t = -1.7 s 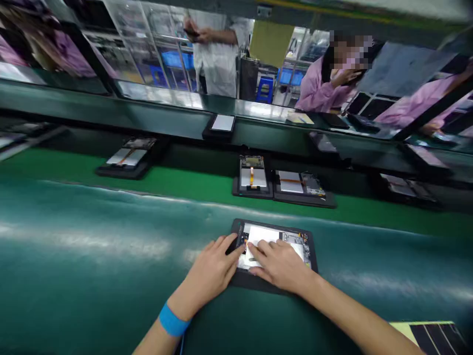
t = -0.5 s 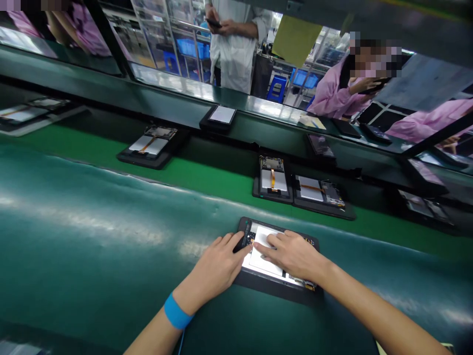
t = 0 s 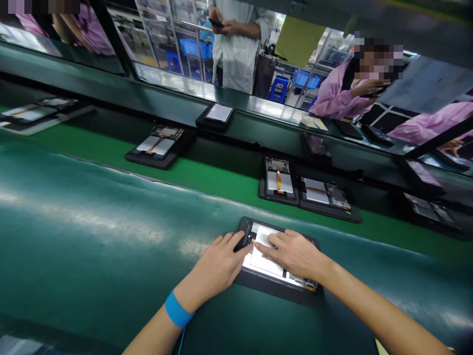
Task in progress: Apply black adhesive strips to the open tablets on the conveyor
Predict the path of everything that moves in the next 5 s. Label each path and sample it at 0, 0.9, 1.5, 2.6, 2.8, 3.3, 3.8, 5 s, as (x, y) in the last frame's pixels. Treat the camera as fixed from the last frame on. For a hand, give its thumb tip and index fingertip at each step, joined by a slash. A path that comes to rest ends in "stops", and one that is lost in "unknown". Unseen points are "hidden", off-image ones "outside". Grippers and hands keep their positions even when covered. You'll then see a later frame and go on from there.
metal tweezers: hidden hidden hidden (269, 236) (266, 233) (247, 236) (237, 233) (235, 229)
black adhesive strip: hidden hidden hidden hidden hidden (210, 231) (207, 229) (198, 226)
left hand: (237, 256)/(252, 246) (239, 254)/(254, 245) (240, 255)/(252, 245) (240, 255)/(256, 244) (232, 245)/(239, 218) (192, 226)/(226, 204) (194, 222)/(220, 202) (205, 222)/(205, 197)
right hand: (270, 252)/(256, 244) (263, 258)/(257, 245) (273, 247)/(257, 244) (262, 236)/(261, 234) (259, 235)/(259, 230) (238, 242)/(234, 240) (222, 239)/(221, 237) (223, 231)/(227, 239)

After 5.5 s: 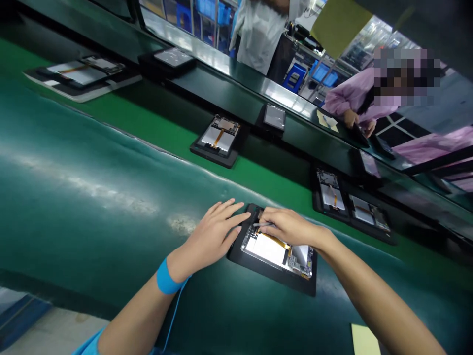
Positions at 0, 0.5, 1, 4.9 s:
open tablet on black foam tray: (330, 192) (330, 192) (330, 192) (270, 250)
metal tweezers: (265, 226) (257, 225) (266, 211) (272, 304)
left hand: (242, 230)/(252, 215) (243, 245)/(257, 236) (247, 247)/(257, 233) (236, 225)/(240, 222)
right hand: (261, 227)/(264, 233) (260, 226)/(260, 231) (261, 217)/(263, 210) (256, 303)/(248, 295)

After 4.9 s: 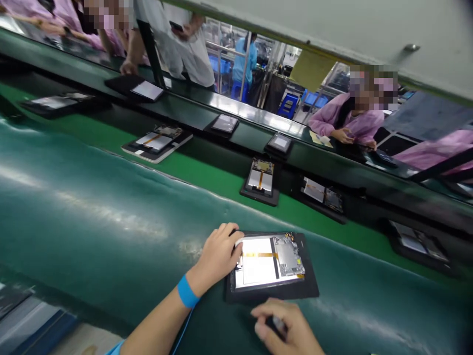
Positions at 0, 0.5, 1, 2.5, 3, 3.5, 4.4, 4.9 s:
open tablet on black foam tray: (271, 263) (274, 263) (281, 262) stops
metal tweezers: (278, 323) (265, 255) (275, 259) (264, 263) stops
left hand: (239, 241)/(243, 239) (236, 241)/(241, 234) (242, 246)/(247, 242) (242, 251)/(249, 253) (240, 256)/(253, 253) (238, 260)/(253, 256) stops
right hand: (260, 321)/(253, 314) (267, 263)/(257, 255) (271, 255)/(267, 254) (265, 256)/(258, 256) (265, 258)/(258, 257) (265, 259)/(259, 258) (264, 256)/(257, 256) (267, 256)/(257, 255)

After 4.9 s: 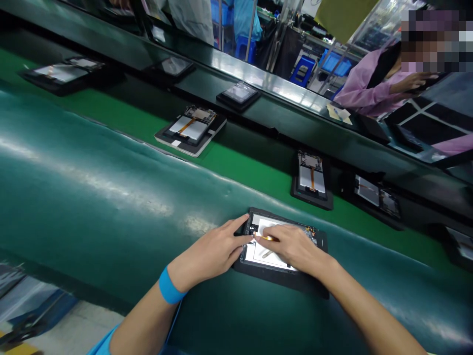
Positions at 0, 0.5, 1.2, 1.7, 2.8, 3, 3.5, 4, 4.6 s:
metal tweezers: (267, 253) (267, 253) (267, 253) (267, 253) (278, 232) (280, 239) (271, 248) (250, 235) (254, 227)
left hand: (238, 246)/(254, 239) (239, 246)/(253, 240) (238, 247)/(253, 239) (238, 248)/(254, 240) (237, 246)/(255, 239) (236, 245)/(256, 236) (241, 246)/(251, 200) (235, 252)/(240, 198) (236, 241)/(236, 198)
right hand: (269, 241)/(258, 239) (270, 242)/(257, 237) (269, 246)/(256, 238) (266, 246)/(259, 233) (276, 233)/(277, 232) (277, 241)/(276, 238) (266, 240)/(259, 239) (233, 228)/(236, 231) (234, 225)/(237, 233)

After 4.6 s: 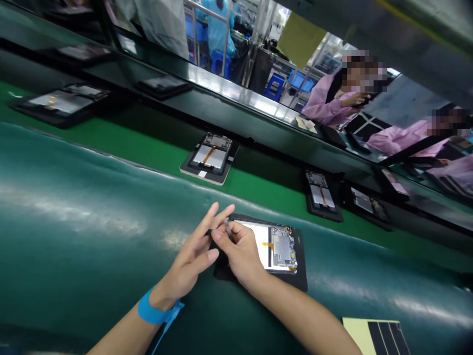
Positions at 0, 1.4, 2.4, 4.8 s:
open tablet on black foam tray: (321, 194) (321, 194) (321, 194) (341, 256)
metal tweezers: (228, 229) (234, 241) hidden hidden
black adhesive strip: (211, 233) (231, 247) (235, 241) hidden
left hand: (214, 247)/(213, 205) (216, 254)/(234, 251) (224, 248)/(236, 234) (226, 248)/(238, 235)
right hand: (212, 232)/(216, 240) (239, 240)/(241, 245) (246, 271)/(244, 244) (342, 278)/(333, 276)

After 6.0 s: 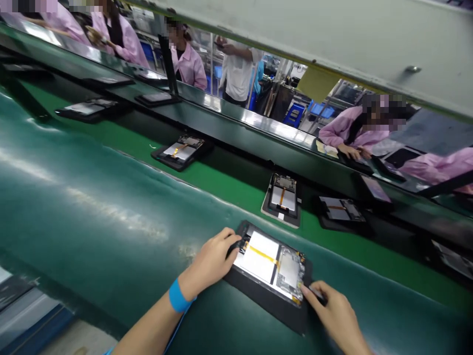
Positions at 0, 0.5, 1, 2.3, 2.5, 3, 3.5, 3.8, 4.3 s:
metal tweezers: (318, 294) (262, 268) (252, 264) (251, 269) (251, 267) hidden hidden hidden hidden
left hand: (235, 247)/(243, 242) (237, 244)/(238, 243) (235, 239)/(237, 242) (233, 256)/(247, 247) stops
right hand: (306, 287)/(313, 300) (261, 264)/(254, 250) (249, 263)/(249, 247) (249, 266)/(247, 250) (249, 264)/(247, 248) (251, 270)/(246, 250) (249, 267)/(246, 248) (252, 247)/(248, 245) (253, 240)/(255, 244)

